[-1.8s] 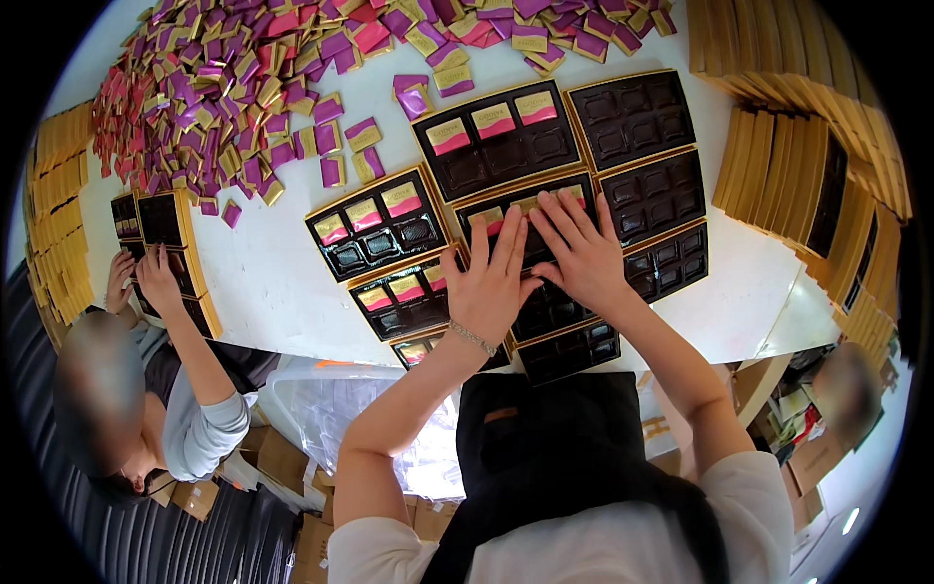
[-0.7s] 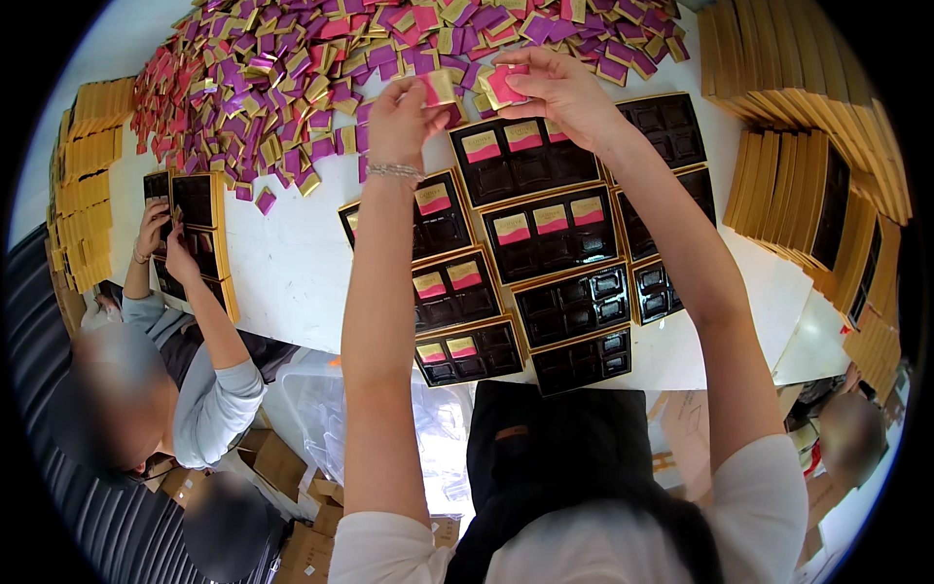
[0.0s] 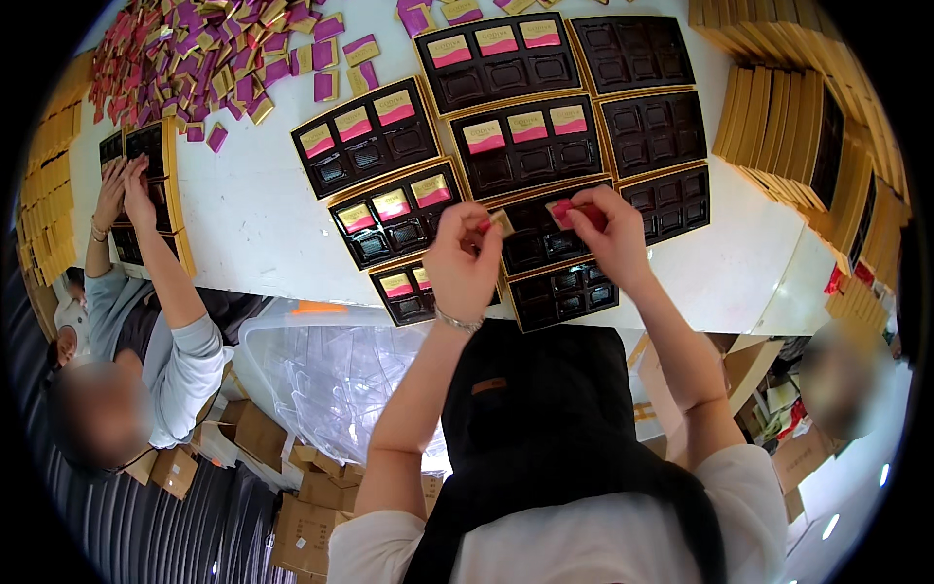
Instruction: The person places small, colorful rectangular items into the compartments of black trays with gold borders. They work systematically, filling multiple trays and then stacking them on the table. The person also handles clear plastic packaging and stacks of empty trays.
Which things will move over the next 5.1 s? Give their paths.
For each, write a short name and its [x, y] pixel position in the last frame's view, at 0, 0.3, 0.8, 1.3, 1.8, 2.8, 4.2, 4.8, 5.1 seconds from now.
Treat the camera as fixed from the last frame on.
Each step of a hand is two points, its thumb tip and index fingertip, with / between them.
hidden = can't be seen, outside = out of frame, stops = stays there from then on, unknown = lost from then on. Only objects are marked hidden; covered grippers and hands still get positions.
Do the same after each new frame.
pink and gold wrapped chocolate: [496, 225] [509, 225] [511, 224] stops
pink and gold wrapped chocolate: [562, 213] [549, 225] [557, 227] [544, 235] [443, 280] [466, 269] stops
pink and gold wrapped chocolate: [591, 215] [590, 218] [588, 224] [588, 217] [566, 232] [554, 212] stops
pink and gold wrapped chocolate: hidden hidden hidden hidden hidden hidden outside [547, 106] [588, 202]
left hand: [495, 227]/[490, 218] [513, 233]/[504, 213] [554, 248]/[547, 216] [528, 234]/[525, 211] [434, 285]/[439, 260] [523, 303]/[505, 249] outside [501, 236]/[509, 213] [532, 301]/[522, 270]
right hand: [571, 215]/[575, 202] [566, 238]/[562, 229] [597, 228]/[601, 213] [589, 224]/[589, 202] [576, 244]/[568, 232] [564, 234]/[573, 226] outside [602, 203]/[597, 191] [605, 214]/[588, 195]

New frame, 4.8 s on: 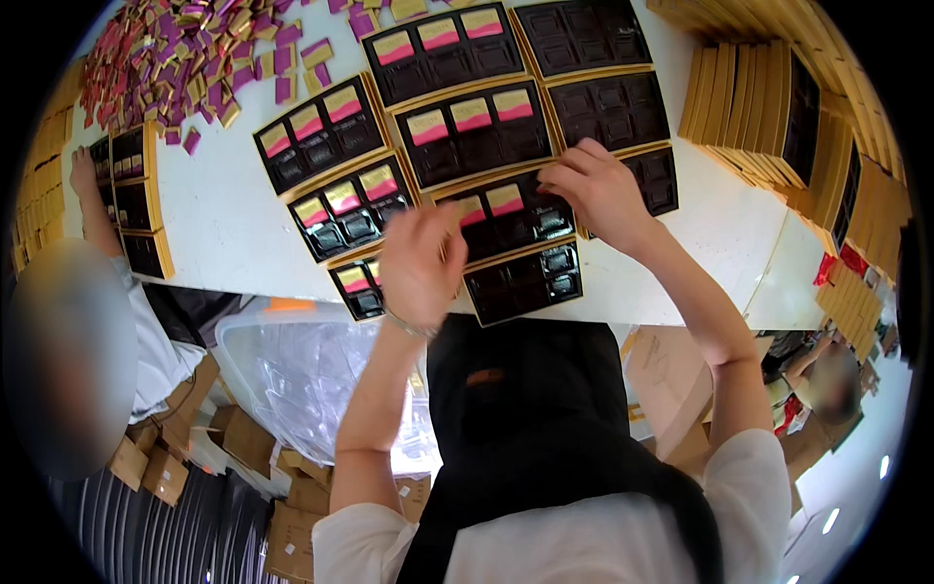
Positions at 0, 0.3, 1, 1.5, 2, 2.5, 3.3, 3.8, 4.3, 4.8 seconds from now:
pink and gold wrapped chocolate: [491, 93] [540, 189] stops
pink and gold wrapped chocolate: hidden hidden hidden hidden hidden [322, 6] [445, 154] [524, 271] stops
pink and gold wrapped chocolate: hidden hidden hidden hidden hidden hidden [568, 250] [570, 292] [561, 265] [559, 261]
pink and gold wrapped chocolate: hidden hidden hidden hidden hidden hidden [602, 263] [605, 246] [607, 228] [596, 187]
left hand: [448, 225]/[454, 201] [493, 294]/[480, 262] [533, 320]/[502, 281] [528, 313]/[499, 275] outside [316, 7]/outside [527, 270]/[527, 257] [554, 283]/[554, 261] [561, 276]/[550, 256] [556, 302]/[555, 259]
right hand: [555, 189]/[548, 176] [562, 201]/[541, 181] [540, 249]/[532, 194] [527, 259]/[512, 201] [485, 115]/[468, 82] outside [581, 244]/[573, 235] [583, 279]/[574, 267] [612, 227]/[607, 208] [590, 214]/[594, 168]

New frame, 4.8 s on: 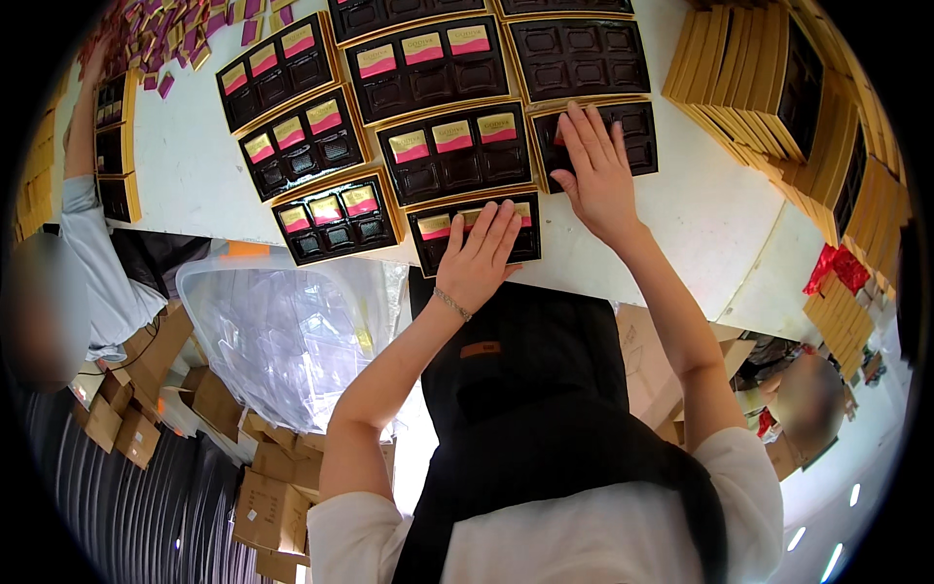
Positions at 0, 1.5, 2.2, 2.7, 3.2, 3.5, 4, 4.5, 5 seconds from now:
pink and gold wrapped chocolate: hidden hidden hidden hidden outside outside [604, 116] [605, 127] [605, 138]
pink and gold wrapped chocolate: hidden hidden hidden outside outside outside [645, 132] stops
left hand: [516, 265]/[516, 214] [473, 257]/[478, 222] [474, 264]/[464, 212] outside outside outside [596, 128]/[607, 98] [601, 198]/[600, 135] outside
right hand: [557, 168]/[563, 116] [524, 271]/[510, 227] [510, 245]/[488, 191] outside outside outside [641, 135]/[649, 116] [607, 169]/[626, 127] [600, 60]/[602, 28]

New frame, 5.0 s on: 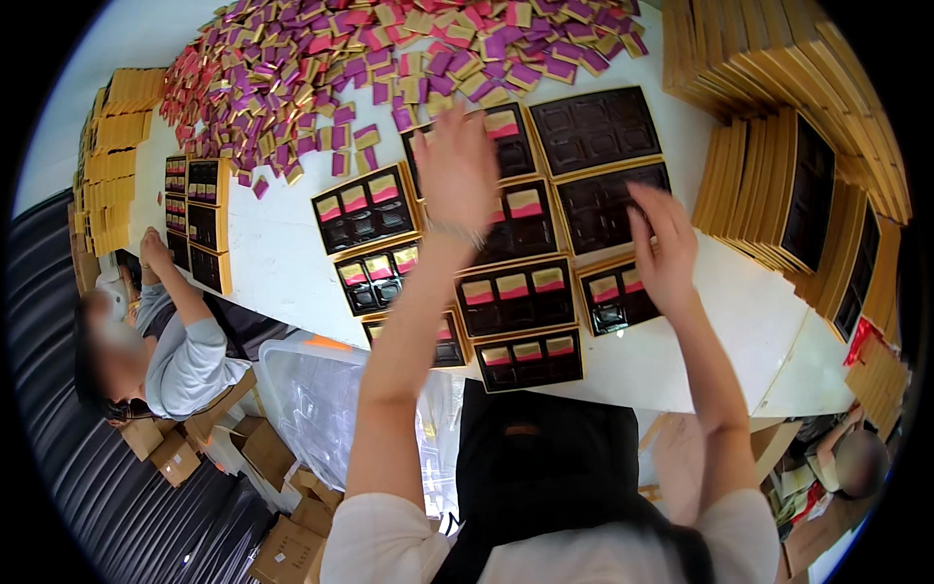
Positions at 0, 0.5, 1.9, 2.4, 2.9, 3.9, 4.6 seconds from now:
pink and gold wrapped chocolate: hidden hidden hidden hidden hidden [483, 37] [655, 185]
left hand: [509, 159]/[495, 114] [416, 98]/[426, 59] [611, 168]/[604, 113] [617, 177]/[602, 111] [620, 181]/[602, 113] [485, 59]/[478, 26] [594, 188]/[586, 184]
right hand: [627, 216]/[628, 187] [465, 42]/[464, 9] [634, 96]/[637, 82] [628, 98]/[641, 98] [608, 153]/[618, 106] [495, 38]/[494, 26] [660, 205]/[659, 190]

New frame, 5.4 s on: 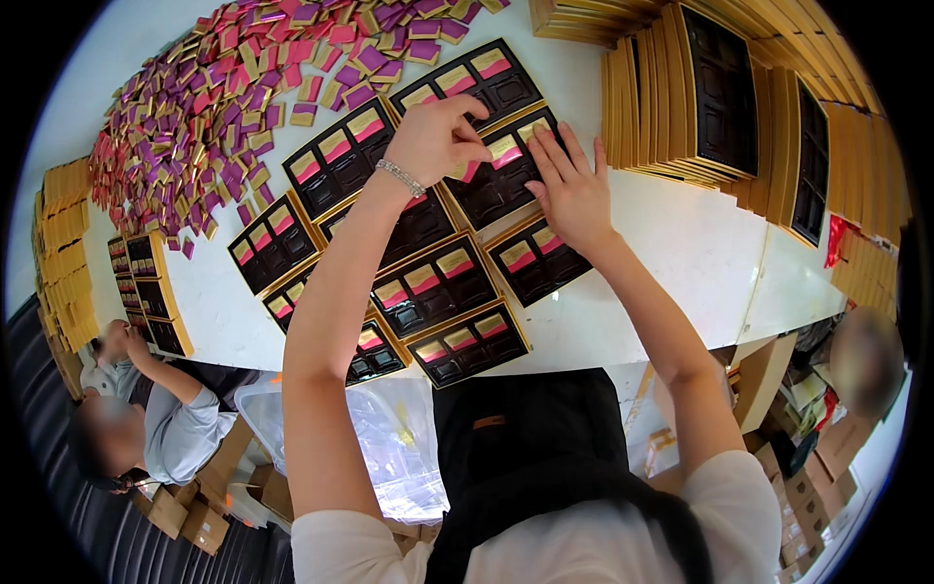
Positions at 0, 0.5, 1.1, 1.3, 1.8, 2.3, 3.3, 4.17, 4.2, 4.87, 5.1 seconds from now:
purple and gold wrapped chocolate: hidden hidden hidden [370, 89] [403, 106] [447, 131] stops
purple and gold wrapped chocolate: hidden hidden hidden [363, 61] [446, 55] [477, 109] stops
purple and gold wrapped chocolate: hidden hidden hidden hidden hidden hidden [431, 46] [508, 95] stops
purple and gold wrapped chocolate: hidden hidden hidden hidden hidden hidden [389, 72] hidden hidden [497, 212] [497, 212]
left hand: [485, 153]/[482, 116] [500, 218]/[484, 163] [367, 91]/[357, 80] [364, 93]/[356, 80] [401, 103]/[400, 87] [439, 140]/[450, 113] [391, 70]/[386, 60] [494, 204]/[514, 186] [496, 203]/[515, 181] [497, 226]/[483, 156] [393, 40]/[373, 34]
right hand: [535, 181]/[536, 141] [509, 202]/[504, 149] [409, 80]/[389, 63] [375, 58]/[370, 53] [457, 39]/[449, 38] [499, 109]/[496, 91] [426, 39]/[422, 32] [546, 117]/[509, 88] [548, 116]/[513, 86] [487, 87]/[484, 57] [429, 27]/[431, 13]

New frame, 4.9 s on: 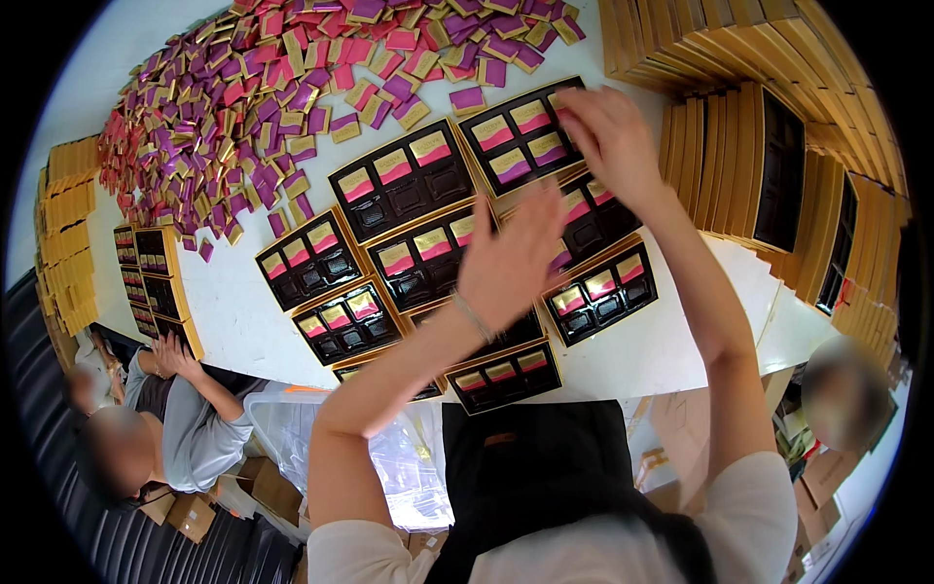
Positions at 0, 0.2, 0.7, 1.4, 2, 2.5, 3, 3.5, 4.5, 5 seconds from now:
purple and gold wrapped chocolate: hidden [492, 40] [562, 93] [583, 237] [590, 241] [590, 241] [590, 241] [590, 241] [590, 241] hidden
purple and gold wrapped chocolate: hidden hidden [450, 62] [578, 319] stops
purple and gold wrapped chocolate: hidden hidden hidden hidden hidden [477, 51] [530, 83] [648, 234] [633, 231] [633, 231]
purple and gold wrapped chocolate: hidden hidden hidden hidden hidden hidden hidden [461, 93] [600, 285] [609, 314]
left hand: [552, 268]/[549, 198] [460, 53]/[437, 42] [455, 80]/[439, 56] [570, 344]/[578, 319] [547, 303]/[554, 262] [465, 98]/[461, 81] [448, 78]/[458, 63] [448, 92]/[467, 75] [590, 290]/[599, 276] [585, 241]/[603, 228]
right hand: [560, 125]/[560, 92] [497, 44]/[500, 29] [564, 93]/[554, 79] [589, 258]/[578, 234] [588, 224]/[578, 197] [494, 74]/[486, 59] [531, 76]/[509, 58] [647, 225]/[648, 208] [632, 285]/[635, 261] [641, 317]/[639, 305]

